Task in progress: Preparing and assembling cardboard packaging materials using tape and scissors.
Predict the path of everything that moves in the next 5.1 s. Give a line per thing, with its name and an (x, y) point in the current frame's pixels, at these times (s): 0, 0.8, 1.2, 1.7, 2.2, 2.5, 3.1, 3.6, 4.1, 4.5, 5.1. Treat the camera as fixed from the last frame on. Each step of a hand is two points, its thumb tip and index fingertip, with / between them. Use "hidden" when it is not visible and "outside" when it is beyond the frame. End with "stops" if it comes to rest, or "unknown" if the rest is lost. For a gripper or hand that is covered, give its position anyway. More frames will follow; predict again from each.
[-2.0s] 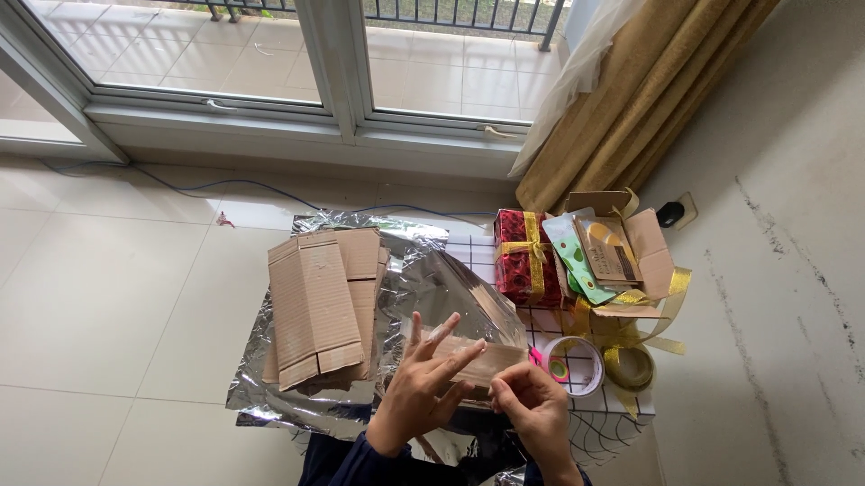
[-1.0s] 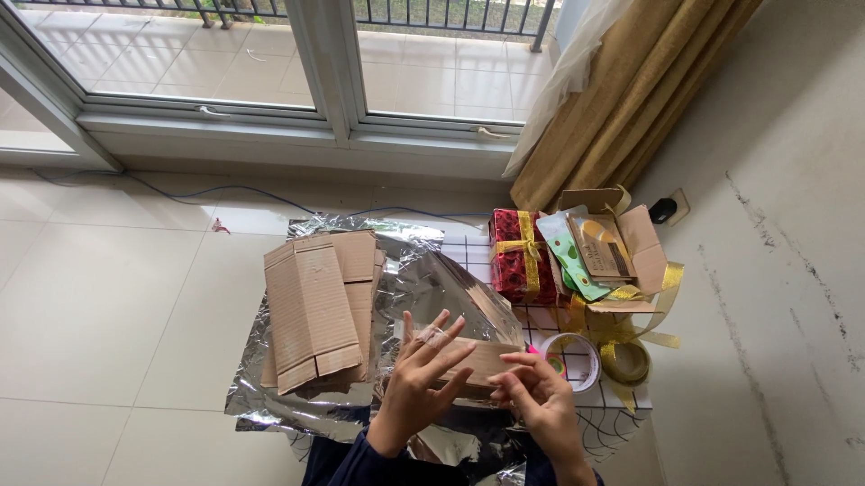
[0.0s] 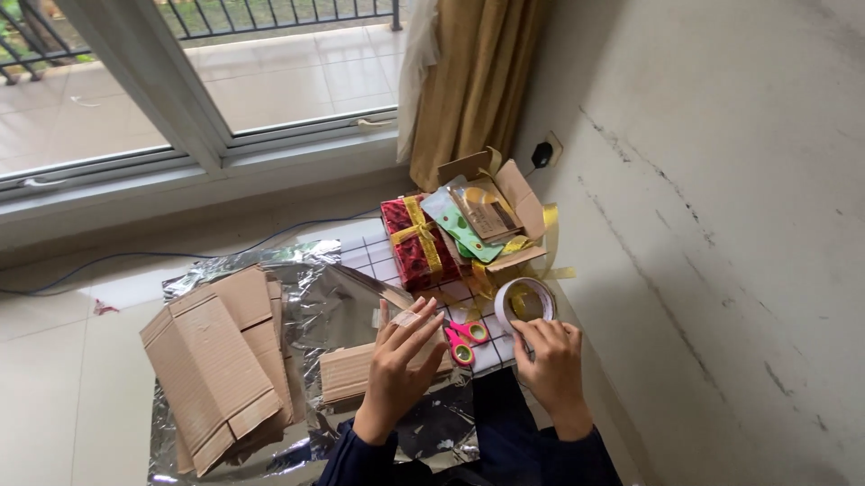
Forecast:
pink-handled scissors: (456, 333) (456, 334) (450, 340) (476, 353) (423, 350) (406, 345) (420, 328) (427, 345) (425, 341) (431, 335) (440, 333)
strip of clear tape: (400, 319) (414, 314) (401, 318) (359, 325) (318, 366) (287, 385) (318, 391) (308, 362) (320, 353) stops
left hand: (448, 345)/(446, 318) (457, 342)/(455, 306) (450, 348)/(438, 304) (402, 351)/(360, 308) (363, 397)/(317, 347) (343, 417)/(319, 359) (360, 450)/(361, 386) (342, 390)/(326, 340) (369, 376)/(331, 331) (363, 371)/(348, 332) (366, 375)/(355, 340)
right hand: (517, 338)/(514, 322) (475, 346)/(472, 329) (465, 354)/(466, 332) (487, 382)/(478, 351) (382, 399)/(395, 353) (375, 398)/(377, 364) (386, 388)/(390, 352) (386, 397)/(395, 360) (384, 389)/(393, 357) (387, 384)/(403, 350) (397, 378)/(411, 347)

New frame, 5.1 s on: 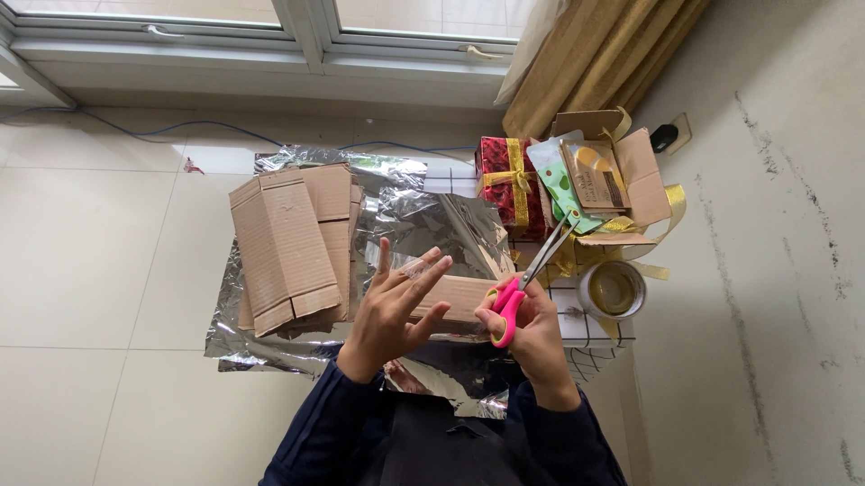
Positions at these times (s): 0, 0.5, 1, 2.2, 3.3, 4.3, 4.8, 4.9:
pink-handled scissors: (520, 286) (526, 283) (518, 297) (505, 272) (499, 274) (565, 282) (608, 305) (615, 318)
strip of clear tape: (409, 269) (409, 271) (405, 254) hidden (390, 231) (447, 250) (484, 247) (492, 249)
left hand: (449, 301)/(451, 263) (446, 303)/(458, 278) (427, 270)/(443, 242) (429, 264)/(459, 242) (434, 286)/(437, 277) (493, 304)/(492, 308) (535, 310)/(539, 305) (545, 318)/(549, 305)
right hand: (475, 314)/(496, 289) (480, 308)/(503, 283) (485, 341)/(499, 296) (526, 304)/(510, 264) (502, 310)/(494, 276) (505, 297)/(528, 279) (544, 310)/(570, 299) (553, 320)/(578, 313)

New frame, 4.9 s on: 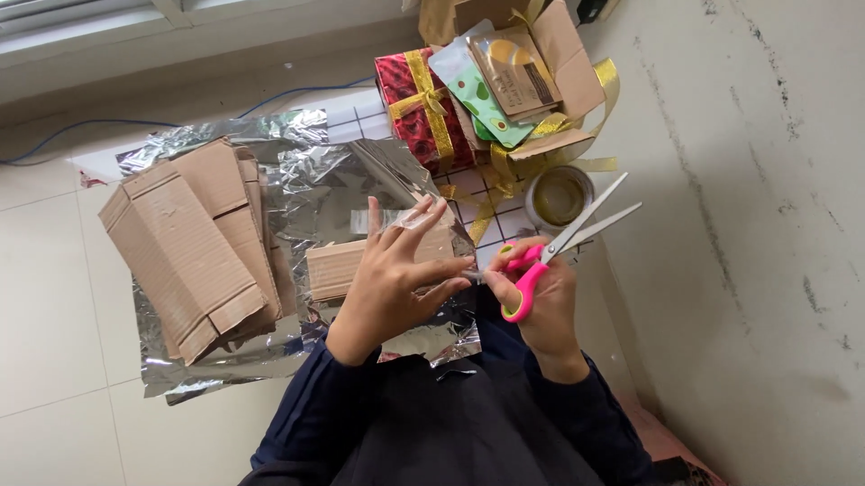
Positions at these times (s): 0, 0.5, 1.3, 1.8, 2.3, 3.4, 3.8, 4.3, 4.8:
pink-handled scissors: (545, 257) (566, 268) (554, 260) (569, 260) (481, 249) (459, 241) (421, 241) (408, 240) (416, 254)
strip of clear tape: (392, 219) (397, 209) (400, 210) (408, 213) (368, 259) (252, 257) (262, 252) (257, 264) hidden
left hand: (470, 278)/(470, 264) (467, 259)/(471, 233) (462, 257)/(468, 234) (465, 271)/(464, 204) (401, 371)/(378, 238) (334, 314)/(275, 238) (339, 320)/(300, 236) (334, 319)/(290, 237) (278, 317)/(295, 257)
right hand: (481, 276)/(506, 261) (524, 271)/(545, 267) (521, 263)/(543, 258) (526, 264)/(548, 260) (415, 286)/(441, 261) (491, 280)/(461, 242) (461, 285)/(427, 230) (449, 254)/(415, 233) (449, 286)/(417, 253)

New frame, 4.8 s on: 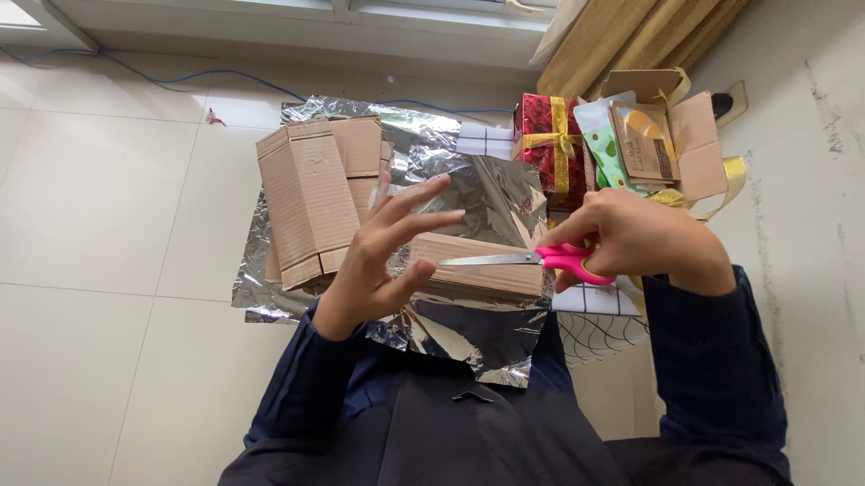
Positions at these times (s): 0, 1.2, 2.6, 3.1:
pink-handled scissors: (539, 258) (661, 327) stops
strip of clear tape: hidden (571, 256) (545, 231) (544, 231)
left hand: (444, 262)/(462, 221) (604, 324)/(614, 322) (581, 292)/(600, 281) (583, 293)/(601, 283)
right hand: (562, 295)/(539, 258) (592, 322)/(619, 313) (614, 314)/(633, 321) (617, 311)/(638, 320)

